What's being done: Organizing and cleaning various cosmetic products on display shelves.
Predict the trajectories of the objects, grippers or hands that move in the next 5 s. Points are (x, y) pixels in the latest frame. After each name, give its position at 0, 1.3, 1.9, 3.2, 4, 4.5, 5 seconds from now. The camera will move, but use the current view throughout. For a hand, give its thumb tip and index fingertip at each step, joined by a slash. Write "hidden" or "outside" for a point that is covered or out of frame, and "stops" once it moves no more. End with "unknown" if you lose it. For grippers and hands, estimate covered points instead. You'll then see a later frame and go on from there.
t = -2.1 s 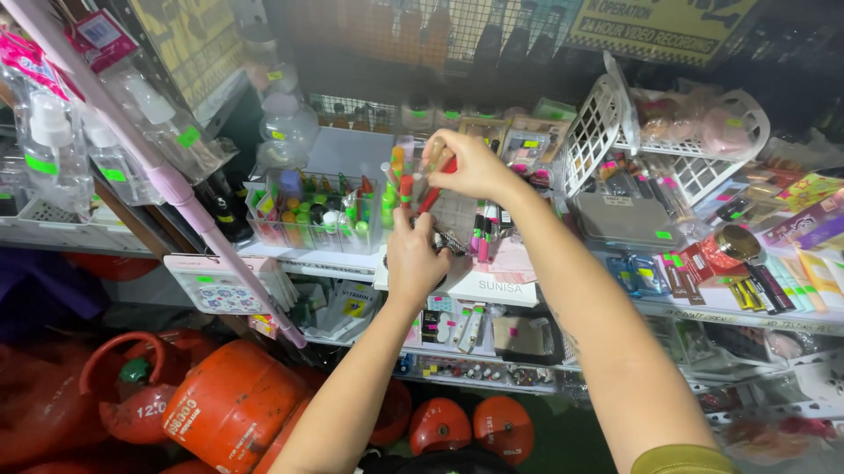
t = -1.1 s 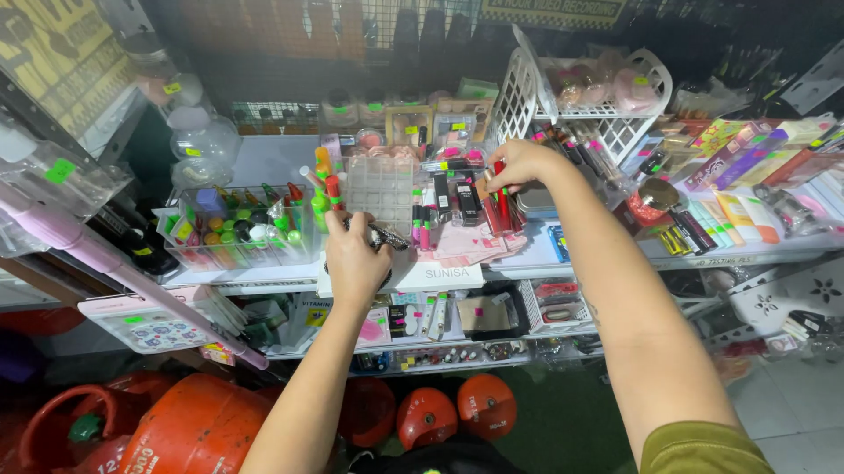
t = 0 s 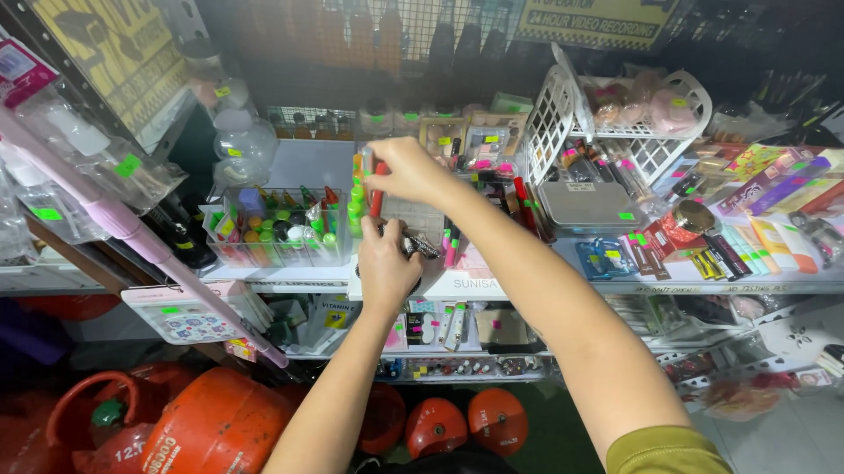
beige cloth with checkered trim: (417, 248) (456, 275) (443, 263) (521, 334) (547, 332) (508, 336) (526, 334)
red lip gloss tube: (377, 191) (514, 227) (523, 219) stops
bunch of orange and green lip balm tubes: (357, 178) (357, 178) (357, 178) (345, 187) (491, 204) stops
lime green lip balm tube: (355, 217) (355, 217) (355, 217) (355, 217) (355, 217) (355, 215) (506, 195)
left hand: (412, 254)/(400, 232) (442, 286)/(457, 256) (453, 273)/(432, 239) (349, 151)/(334, 149) (504, 177)/(490, 159) (345, 216)/(348, 200) (496, 200)/(503, 181)
right hand: (364, 185)/(370, 165) (492, 192)/(501, 176) (483, 261)/(481, 248) (526, 324)/(529, 309) (547, 335)/(542, 328) (515, 327)/(515, 312) (529, 329)/(527, 313)

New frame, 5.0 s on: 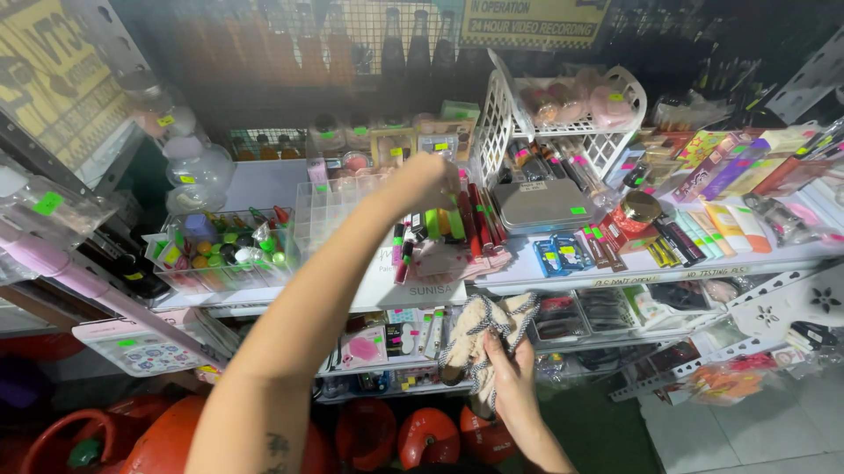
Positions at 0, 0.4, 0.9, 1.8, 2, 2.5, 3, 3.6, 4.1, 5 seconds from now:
clear plastic grid organizer: (332, 211) (355, 210) (347, 213) (304, 172) (369, 215) outside outside outside outside outside
beige cloth with checkered trim: (485, 340) (498, 351) (466, 323) (459, 314) (479, 337) outside outside outside outside outside
lime green lip balm tube: (452, 204) (467, 248) stops
left hand: (448, 209)/(453, 190) (396, 240)/(362, 186) (359, 250)/(368, 202) (385, 225)/(386, 157) (438, 239)/(433, 170) outside/(767, 446) outside outside (733, 473)/(730, 441) (680, 444)/(707, 446)
right hand: (487, 334)/(486, 319) (508, 337)/(507, 326) (481, 301)/(470, 299) (480, 296)/(470, 291) (506, 311)/(490, 302) outside outside outside outside outside

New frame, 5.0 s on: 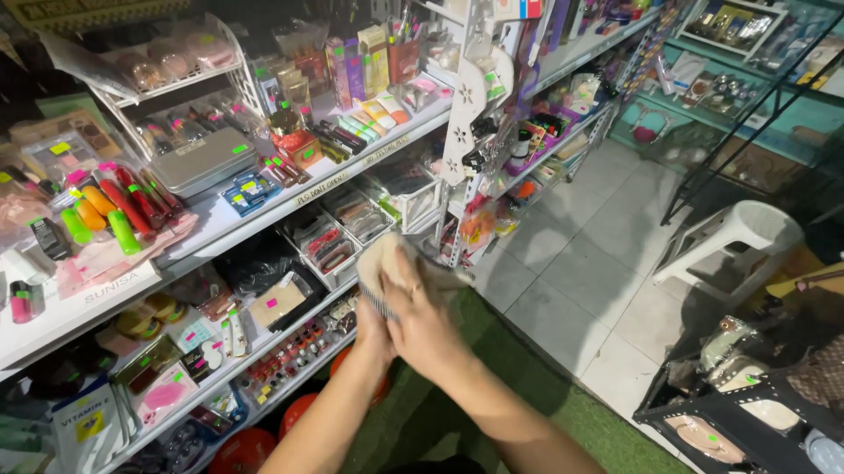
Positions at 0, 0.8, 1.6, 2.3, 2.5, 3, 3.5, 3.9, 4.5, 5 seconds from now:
clear plastic grid organizer: (382, 300) (436, 312) (393, 312) (397, 322) (398, 320) (402, 323) (404, 323) (412, 337) (408, 323) (404, 334)
beige cloth with checkered trim: (393, 270) (462, 244) (477, 278) (453, 324) (459, 314) (450, 322) (463, 312) (451, 300) (452, 347) (466, 398)
left hand: (372, 271)/(397, 263) (394, 271)/(428, 275) (343, 285)/(403, 288) (381, 299)/(392, 271) (381, 294)/(390, 268) (392, 296)/(399, 269) (392, 294)/(393, 274) (412, 311)/(413, 288) (412, 310)/(400, 279) (416, 339)/(416, 270)
right hand: (392, 316)/(381, 275) (480, 264)/(449, 260) (496, 276)/(475, 246) (459, 296)/(460, 272) (467, 292)/(473, 267) (440, 297)/(451, 273) (486, 277)/(486, 288) (448, 333)/(437, 289) (456, 320)/(449, 292) (475, 368)/(442, 335)

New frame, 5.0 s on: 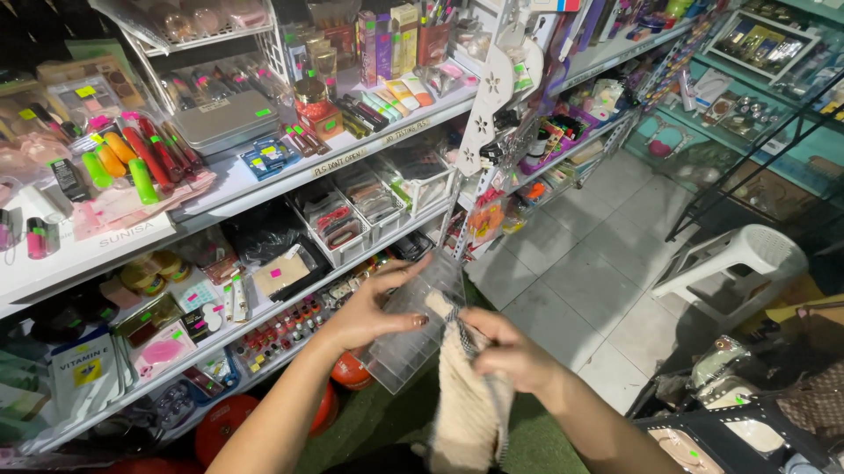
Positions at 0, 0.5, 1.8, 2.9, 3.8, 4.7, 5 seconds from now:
clear plastic grid organizer: (411, 323) (412, 319) (401, 307) (405, 312) (405, 311) (411, 324) (399, 312)
beige cloth with checkered trim: (467, 392) (470, 379) (489, 307) (482, 319) (469, 341) (460, 349) (457, 361)
left hand: (424, 328)/(430, 260) (415, 307)/(419, 268) (378, 274)/(415, 281) (381, 278)/(417, 284) (386, 282)/(408, 270) (404, 307)/(415, 282) (384, 290)/(394, 276)
right hand: (479, 363)/(448, 328) (485, 348)/(455, 302) (491, 299)/(482, 260) (486, 308)/(470, 275) (465, 328)/(451, 284) (446, 340)/(438, 302) (466, 338)/(458, 297)

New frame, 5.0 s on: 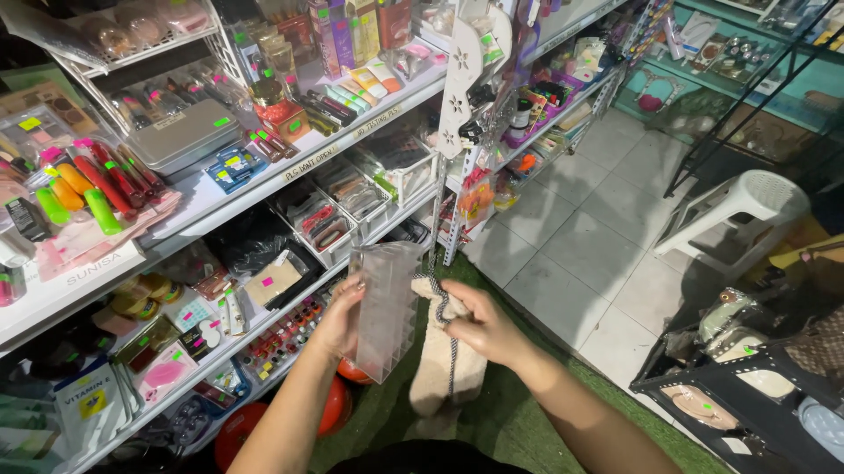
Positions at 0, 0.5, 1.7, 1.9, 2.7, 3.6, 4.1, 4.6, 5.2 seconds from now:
clear plastic grid organizer: (384, 309) (392, 313) (395, 302) (393, 296) (394, 294) (402, 289) (415, 300) (396, 298) (375, 313)
beige cloth with checkered trim: (446, 353) (442, 355) (451, 345) (450, 345) (454, 349) (449, 359) (476, 366) (476, 350) (481, 337)
left hand: (364, 290)/(374, 273) (382, 294)/(389, 269) (391, 279)/(397, 269) (391, 277)/(386, 258) (375, 264)/(395, 259) (388, 263)/(399, 246) (415, 285)/(417, 256) (368, 274)/(393, 258) (338, 262)/(397, 254)
right hand: (452, 328)/(440, 287) (439, 329)/(428, 290) (440, 317)/(419, 291) (429, 334)/(412, 294) (449, 336)/(411, 287) (465, 321)/(441, 287) (451, 324)/(444, 289) (459, 324)/(446, 283) (502, 308)/(461, 271)

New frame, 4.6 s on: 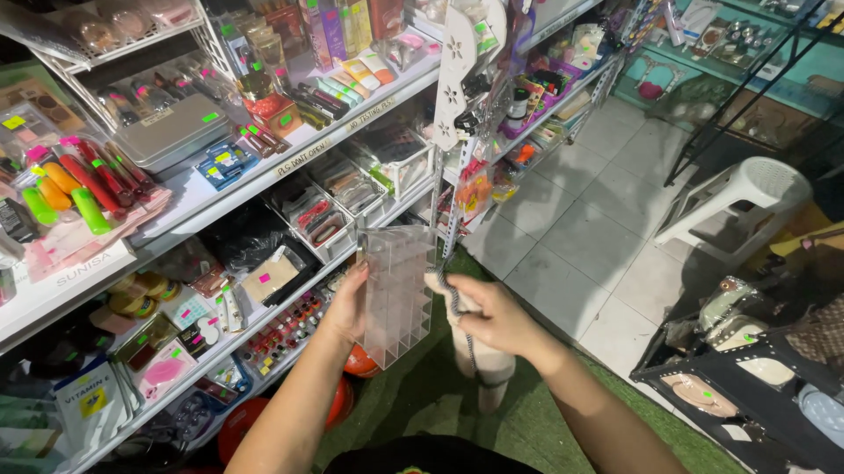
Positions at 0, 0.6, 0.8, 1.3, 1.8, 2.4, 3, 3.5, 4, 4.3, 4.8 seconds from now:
clear plastic grid organizer: (396, 294) (375, 309) (397, 329) (375, 324) (359, 306) (384, 291) (408, 305) (407, 289) (406, 292) (388, 281) (391, 288)
beige cloth with checkered trim: (477, 345) (482, 332) (483, 331) (471, 316) (458, 297) (472, 313) (460, 386) (427, 326) (450, 368) (438, 337) (458, 340)
left hand: (368, 269)/(393, 253) (337, 258)/(397, 249) (362, 274)/(429, 278) (320, 282)/(411, 271) (310, 267)/(395, 267) (333, 267)/(396, 256) (411, 311)/(408, 251) (412, 277)/(396, 237) (414, 291)/(401, 240) (383, 259)/(374, 233) (379, 263)/(385, 240)
right hand: (460, 320)/(447, 278) (503, 303)/(462, 266) (503, 307)/(455, 273) (477, 291)/(464, 281) (493, 293)/(491, 287) (479, 316)/(478, 261) (457, 379)/(423, 368) (435, 344)/(417, 303) (434, 361)/(426, 343) (433, 345)/(419, 303) (450, 347)/(427, 307)

